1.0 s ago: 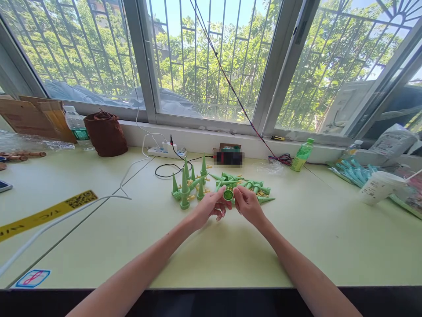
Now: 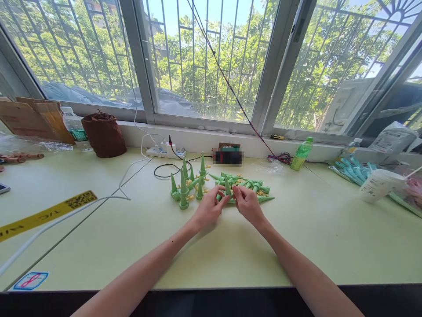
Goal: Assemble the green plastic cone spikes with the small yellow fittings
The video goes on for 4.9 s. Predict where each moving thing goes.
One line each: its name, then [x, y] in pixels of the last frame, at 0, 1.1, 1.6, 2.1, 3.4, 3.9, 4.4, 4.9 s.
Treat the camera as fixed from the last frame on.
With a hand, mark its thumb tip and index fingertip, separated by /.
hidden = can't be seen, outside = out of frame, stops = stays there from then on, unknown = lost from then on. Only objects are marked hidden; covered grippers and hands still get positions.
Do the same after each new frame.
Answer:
green cone spike with yellow fitting: [228, 190] [226, 198] [228, 199] [227, 195] [228, 191] [232, 186] [227, 196] [229, 200]
left hand: [232, 197]/[228, 195] [227, 191]/[224, 199] [232, 199]/[226, 190] [219, 182]/[224, 206] [234, 201]/[233, 195] [225, 187]/[227, 198] [224, 186]/[228, 208] [233, 201]/[227, 201]

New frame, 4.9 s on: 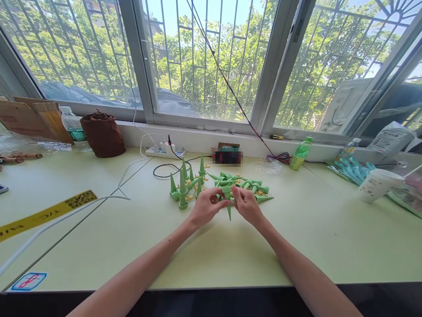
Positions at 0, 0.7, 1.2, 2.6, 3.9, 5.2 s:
green cone spike with yellow fitting: [228, 200] [224, 196] [227, 191] [226, 196] [227, 191] [227, 197]
left hand: [232, 201]/[226, 201] [220, 184]/[226, 214] [223, 186]/[231, 205] [228, 189]/[228, 205] [229, 195]/[226, 203] [228, 192]/[229, 208]

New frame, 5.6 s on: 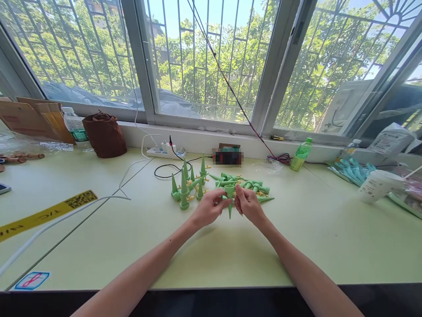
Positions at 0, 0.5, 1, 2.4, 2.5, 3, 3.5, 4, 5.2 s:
green cone spike with yellow fitting: [230, 199] [228, 200] [229, 195] [232, 189] [229, 192] [227, 199] [230, 205] [231, 192] [229, 191]
left hand: [235, 200]/[229, 204] [222, 183]/[224, 209] [224, 188]/[233, 209] [227, 187]/[226, 200] [226, 186]/[227, 209] [230, 192]/[231, 206] [234, 201]/[225, 210] stops

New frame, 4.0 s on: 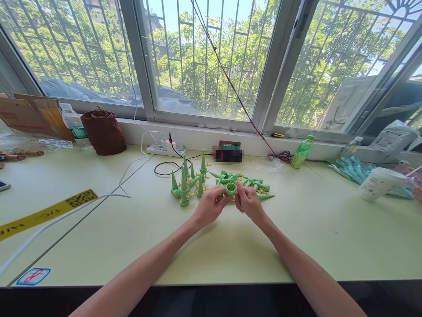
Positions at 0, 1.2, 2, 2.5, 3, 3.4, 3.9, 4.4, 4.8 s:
green cone spike with yellow fitting: [231, 189] [229, 189] [228, 194] [231, 204] [230, 190] [227, 196] [228, 191] [229, 188] [228, 195]
left hand: [232, 197]/[230, 201] [234, 198]/[226, 201] [227, 188]/[229, 208] [233, 196]/[224, 204] [234, 197]/[231, 192] [226, 185]/[231, 203] [233, 197]/[227, 203] [233, 195]/[229, 195] [226, 187]/[230, 211]
right hand: [238, 182]/[241, 202] [233, 186]/[240, 205] [233, 189]/[238, 202] [233, 186]/[240, 204] [236, 183]/[240, 202] [232, 189]/[237, 204] stops

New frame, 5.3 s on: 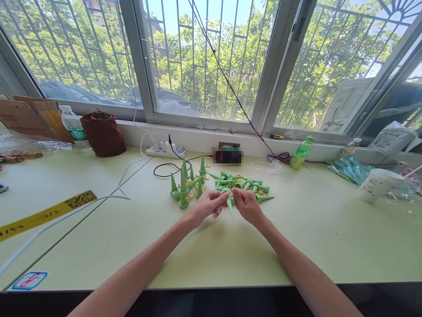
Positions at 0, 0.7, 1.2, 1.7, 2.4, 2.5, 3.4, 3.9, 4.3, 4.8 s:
green cone spike with yellow fitting: [229, 202] [230, 199] [227, 194] [229, 195] [230, 193] [231, 189] [230, 204] [229, 195] [231, 191] [227, 192]
left hand: [230, 194]/[224, 207] [232, 195]/[228, 188] [221, 184]/[232, 211] [226, 188]/[233, 204] [233, 203]/[230, 201] [230, 194]/[229, 197] [230, 194]/[224, 207] [233, 200]/[232, 199] [227, 188]/[230, 206] [231, 197]/[225, 207]

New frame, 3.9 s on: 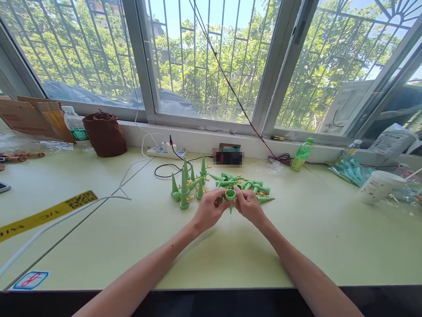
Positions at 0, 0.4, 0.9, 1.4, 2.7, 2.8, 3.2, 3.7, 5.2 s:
green cone spike with yellow fitting: [230, 196] [232, 192] [227, 193] [229, 192] [227, 195] [227, 195] [227, 196] [228, 195] [220, 197]
left hand: [234, 201]/[233, 200] [228, 188]/[230, 207] [232, 198]/[226, 207] [233, 199]/[226, 205] [227, 196]/[225, 207] [228, 197]/[226, 207] [228, 198]/[229, 207] [228, 197]/[229, 207] [230, 203]/[224, 197]
right hand: [234, 188]/[241, 208] [237, 187]/[240, 204] [232, 190]/[239, 207] [232, 187]/[239, 207] [227, 203]/[236, 208] [227, 204]/[237, 208] [227, 205]/[237, 209] [227, 205]/[237, 208] [238, 186]/[238, 189]

